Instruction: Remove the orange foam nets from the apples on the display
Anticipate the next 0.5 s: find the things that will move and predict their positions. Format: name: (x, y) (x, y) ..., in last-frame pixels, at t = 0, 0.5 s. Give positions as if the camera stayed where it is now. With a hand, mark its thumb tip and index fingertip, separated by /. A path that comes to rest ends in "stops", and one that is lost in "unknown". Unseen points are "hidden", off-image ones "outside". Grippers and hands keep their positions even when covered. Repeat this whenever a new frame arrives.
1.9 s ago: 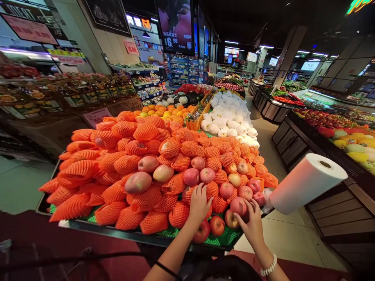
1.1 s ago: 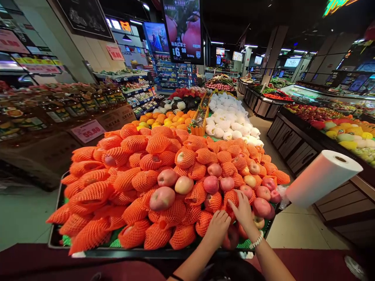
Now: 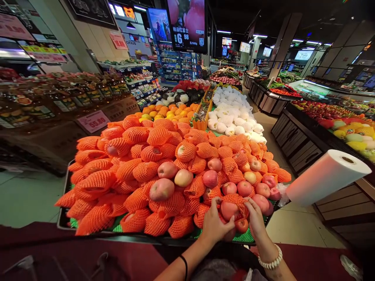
orange foam net: (233, 205) (235, 235)
left hand: (231, 217)/(222, 202) (223, 217)/(216, 202)
right hand: (244, 200)/(241, 202) (237, 248)/(230, 202)

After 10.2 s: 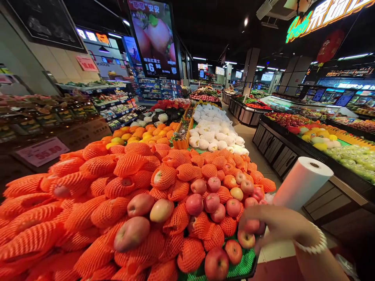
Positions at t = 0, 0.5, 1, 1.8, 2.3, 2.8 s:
pale pink-green apple: (163, 177) (163, 177) (163, 177) (161, 176) (166, 176) (175, 182)
orange foam net: (164, 177) (164, 177) (164, 177) (164, 175) (167, 176) (177, 181)

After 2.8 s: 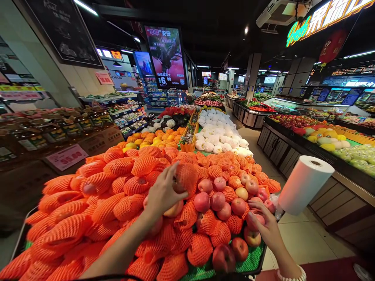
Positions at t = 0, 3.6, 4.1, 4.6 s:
pale pink-green apple: (185, 179) (174, 177) stops
red apple: (234, 183) (204, 202) (212, 235) (212, 235)
orange foam net: (234, 183) (206, 201) (210, 232) (209, 228)
left hand: (185, 189)/(179, 163) (176, 238)/(176, 223) (201, 240)/(206, 237) (196, 245)/(200, 239)
right hand: (251, 212)/(247, 205) (198, 202)/(202, 188) (224, 232)/(221, 219) (209, 263)/(221, 227)

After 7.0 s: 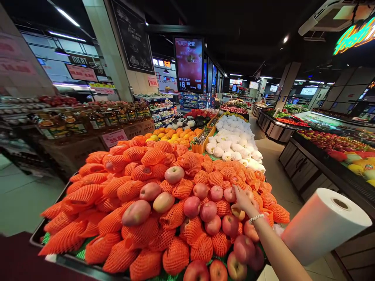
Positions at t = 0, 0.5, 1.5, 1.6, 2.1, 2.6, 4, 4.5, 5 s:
pink-red apple: hidden (230, 226) (230, 226) (230, 226) (230, 225) (231, 206) (233, 197) stops
pink-red apple: (251, 230) (251, 230) (244, 224) (244, 225) (244, 228) (247, 231) (229, 224) stops
right hand: (231, 204)/(231, 186) (244, 258)/(248, 241) (246, 238)/(242, 220) (246, 240)/(242, 222) (238, 240)/(245, 217) (245, 240)/(248, 218) (225, 229)/(231, 223) (226, 235)/(235, 221) (202, 218)/(211, 198)

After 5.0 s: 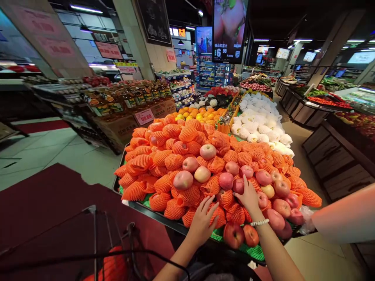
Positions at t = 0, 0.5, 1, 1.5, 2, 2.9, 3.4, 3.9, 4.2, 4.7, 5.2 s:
orange foam net: (226, 198) (226, 198) (225, 201) (232, 206) (270, 219) hidden hidden hidden hidden hidden hidden
orange foam net: (219, 217) (219, 217) (219, 217) (219, 217) (219, 217) (219, 217) (219, 217) (219, 217) (212, 216) (220, 220) (222, 228)
left hand: (215, 214)/(220, 203) (212, 205)/(218, 198) (213, 203)/(222, 195) (227, 205)/(223, 195) (225, 211)/(228, 194) unknown
right hand: (235, 191)/(243, 176) (235, 190)/(247, 182) (229, 209)/(227, 193) (235, 216)/(232, 217) (270, 224)/(275, 226) (225, 206)/(229, 197) (219, 198)/(231, 196) (221, 202)/(229, 193) (210, 222)/(205, 211) (219, 235)/(219, 235) (223, 239)/(220, 216)

